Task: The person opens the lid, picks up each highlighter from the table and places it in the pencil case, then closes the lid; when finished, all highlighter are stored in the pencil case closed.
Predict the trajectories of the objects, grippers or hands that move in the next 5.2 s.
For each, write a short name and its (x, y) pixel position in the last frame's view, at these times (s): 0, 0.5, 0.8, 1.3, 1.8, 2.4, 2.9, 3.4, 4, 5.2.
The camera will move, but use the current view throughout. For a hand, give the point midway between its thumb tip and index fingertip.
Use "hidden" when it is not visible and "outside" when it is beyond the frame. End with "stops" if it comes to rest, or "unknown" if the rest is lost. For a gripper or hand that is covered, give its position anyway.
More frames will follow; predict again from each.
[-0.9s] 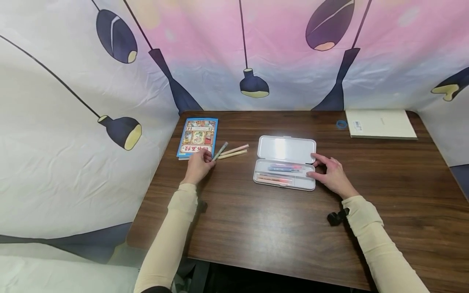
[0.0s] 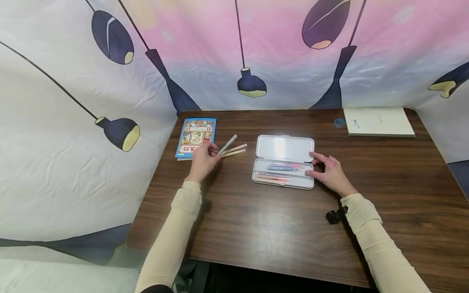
gray-green highlighter: (227, 145) (264, 157) (278, 165) (282, 168) stops
yellow highlighter: (232, 154) (232, 154) (232, 154) (232, 154) (232, 154) (232, 154) (231, 154) (231, 154) (245, 154) (285, 164)
left hand: (213, 154) (248, 161) (262, 167) (268, 167) (261, 165) (222, 152) (214, 157) (214, 158) (235, 156) (269, 164)

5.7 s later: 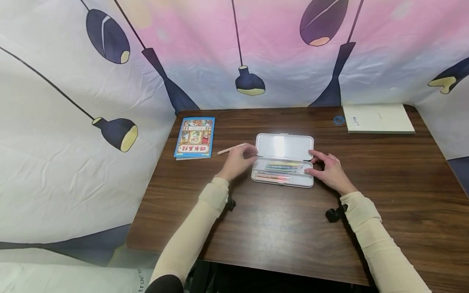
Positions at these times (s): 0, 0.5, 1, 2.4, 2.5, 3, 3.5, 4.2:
pink highlighter: (231, 149) (231, 149) (232, 148) (264, 148) (268, 151) (286, 163) (287, 166) (283, 168)
left hand: (251, 155) (219, 147) (218, 149) (248, 150) (253, 153) (270, 163) (271, 163) (246, 150)

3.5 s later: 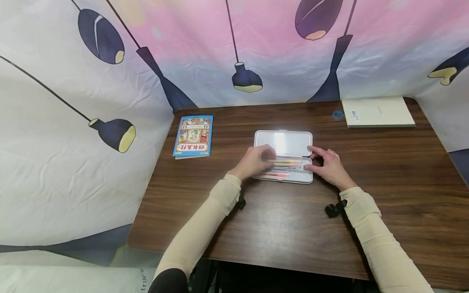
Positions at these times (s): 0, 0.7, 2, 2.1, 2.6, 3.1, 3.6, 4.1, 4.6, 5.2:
white hinged pencil case: (283, 156) (283, 156) (283, 155) (282, 155) (281, 156) (280, 163) (281, 163) (281, 164) (280, 168) (282, 168)
left hand: (269, 161) (244, 148) (248, 157) (249, 157) (248, 156) (248, 156) (249, 158) (250, 158) (251, 160) (255, 161)
right hand: (302, 158) (302, 157) (307, 150) (306, 148) (305, 146) (307, 150) (305, 142) (304, 154) (301, 166) (298, 171)

